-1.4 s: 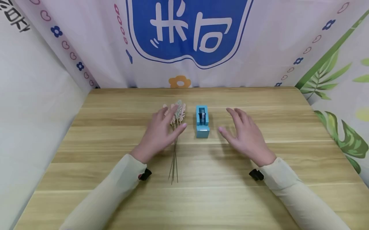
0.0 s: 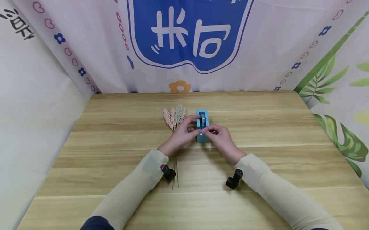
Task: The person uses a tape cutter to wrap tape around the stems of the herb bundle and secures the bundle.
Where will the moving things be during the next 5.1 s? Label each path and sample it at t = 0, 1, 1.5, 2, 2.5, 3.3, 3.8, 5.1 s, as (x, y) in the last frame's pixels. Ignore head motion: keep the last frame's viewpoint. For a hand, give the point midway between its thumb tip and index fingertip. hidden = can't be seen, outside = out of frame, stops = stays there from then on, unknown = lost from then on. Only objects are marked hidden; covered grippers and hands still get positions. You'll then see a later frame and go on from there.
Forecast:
right hand: (198, 131) (199, 129) (199, 128) (199, 129) (199, 130) (200, 133) (200, 136) (200, 142)

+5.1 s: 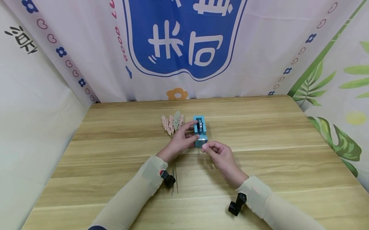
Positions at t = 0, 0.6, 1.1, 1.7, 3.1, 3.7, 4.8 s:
bundle of pink and green herb stems: (172, 137) (172, 137) (172, 137) (172, 137) (172, 137) (172, 137) (175, 145)
strip of clear tape: (202, 138) (203, 140) (203, 142) (204, 145) (204, 151) (204, 154) (204, 155)
left hand: (194, 128) (193, 128) (194, 128) (194, 128) (194, 127) (194, 127) (172, 135)
right hand: (198, 147) (198, 152) (198, 154) (199, 158) (200, 167) (200, 171) (201, 171)

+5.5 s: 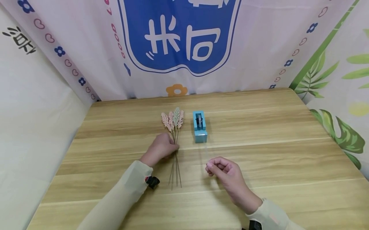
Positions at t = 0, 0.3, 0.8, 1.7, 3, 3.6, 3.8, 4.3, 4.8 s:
bundle of pink and green herb stems: (175, 141) (174, 139) (172, 134) (176, 131) (164, 141) (166, 154) (169, 158) (178, 157) (199, 151)
strip of clear tape: (204, 150) (204, 150) (203, 150) (204, 150) (208, 146) (208, 138) (206, 135) stops
left hand: (169, 149) (168, 147) (168, 139) (169, 139) (151, 154) (148, 165) (149, 168) (160, 166) (180, 158)
right hand: (201, 166) (201, 166) (200, 165) (201, 165) (204, 162) (208, 149) (206, 145) (202, 143) (201, 146)

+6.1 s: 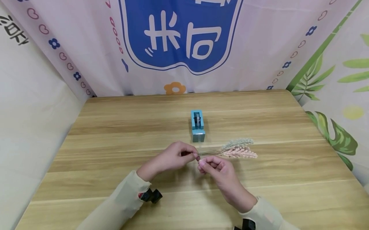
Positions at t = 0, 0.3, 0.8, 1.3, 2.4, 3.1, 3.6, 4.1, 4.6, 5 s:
right hand: (194, 164) (193, 165) (192, 167) (193, 167) (193, 156) (193, 171) (196, 154) (192, 152) (193, 156) (193, 155)

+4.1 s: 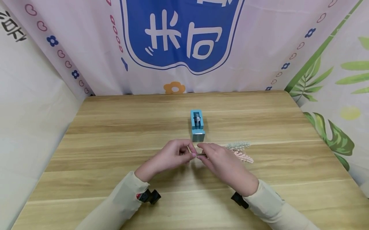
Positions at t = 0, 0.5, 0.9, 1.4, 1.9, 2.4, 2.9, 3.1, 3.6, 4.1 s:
right hand: (192, 152) (193, 156) (193, 155) (196, 156) stops

